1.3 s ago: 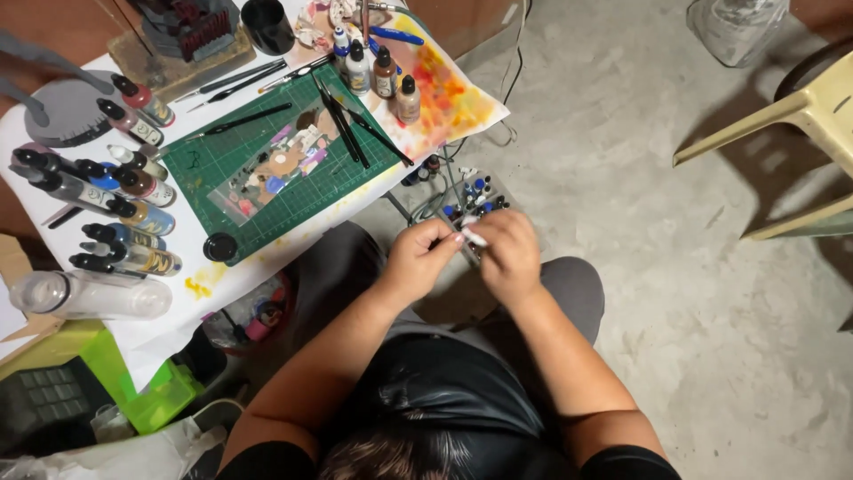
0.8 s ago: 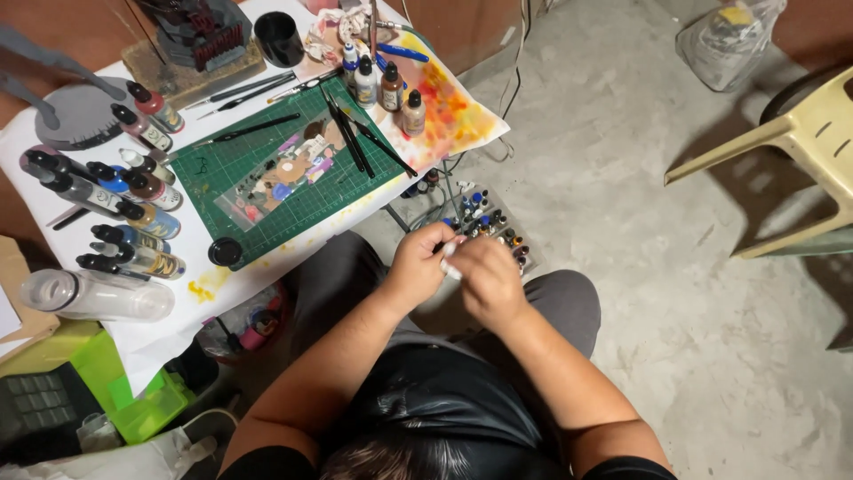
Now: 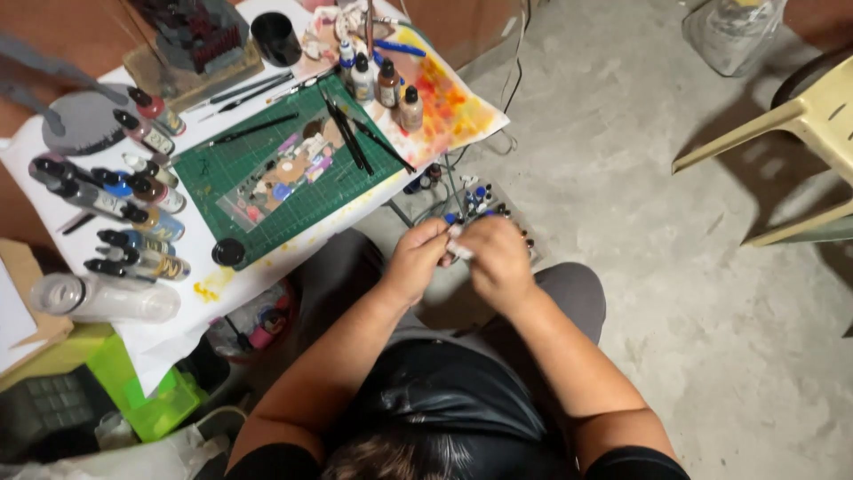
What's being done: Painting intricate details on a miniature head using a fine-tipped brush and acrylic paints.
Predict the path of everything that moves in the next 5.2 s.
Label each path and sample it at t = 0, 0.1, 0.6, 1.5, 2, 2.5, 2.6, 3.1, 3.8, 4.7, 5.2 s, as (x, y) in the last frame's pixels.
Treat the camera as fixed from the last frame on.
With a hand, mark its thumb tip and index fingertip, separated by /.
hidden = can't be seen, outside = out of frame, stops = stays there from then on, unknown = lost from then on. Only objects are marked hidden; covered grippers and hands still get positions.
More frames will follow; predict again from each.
crumpled white tissue: (457, 245) (463, 248) (457, 252) (472, 249) (468, 251) (478, 233) (469, 250) (486, 238) (504, 261) (488, 282) (544, 257)
left hand: (456, 240)/(455, 252) (460, 243)/(457, 256) (459, 247)/(454, 254) (448, 234)/(474, 238) (429, 230)/(476, 230) (427, 233)/(471, 247) (429, 232)/(474, 238) (419, 232)/(473, 242) (505, 293)/(502, 241) (488, 262)/(462, 196) (379, 232)/(484, 211)
right hand: (477, 246)/(456, 242) (472, 249)/(451, 245) (472, 251)/(452, 249) (494, 243)/(473, 235) (482, 243)/(468, 234) (479, 247)/(467, 241) (483, 239)/(467, 234) (500, 229)/(486, 221) (510, 253)/(501, 245) (498, 280)/(486, 270) (538, 261)/(540, 251)

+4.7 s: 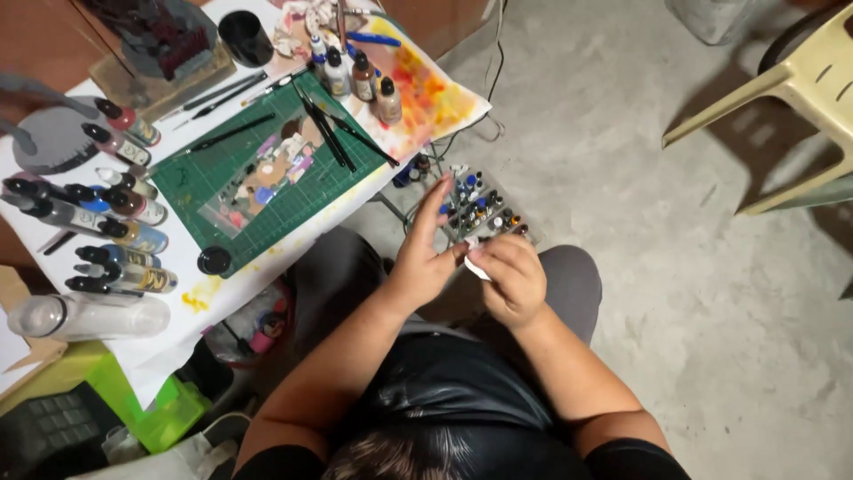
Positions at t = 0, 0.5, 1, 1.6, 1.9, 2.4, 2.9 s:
crumpled white tissue: (476, 264) (530, 235) (467, 237) (477, 233) (484, 233) (502, 198) (461, 244)
left hand: (475, 244)/(444, 179) (361, 220)/(467, 192) (365, 222)/(470, 198) (374, 218)/(467, 205) (380, 220)/(468, 209) (370, 228)/(452, 199) (386, 228)/(475, 221)
right hand: (486, 262)/(473, 252) (525, 240)/(527, 229) (486, 242)/(475, 228) (493, 238)/(482, 217) (494, 239)/(480, 223) (513, 217)/(502, 207) (488, 241)/(473, 228)

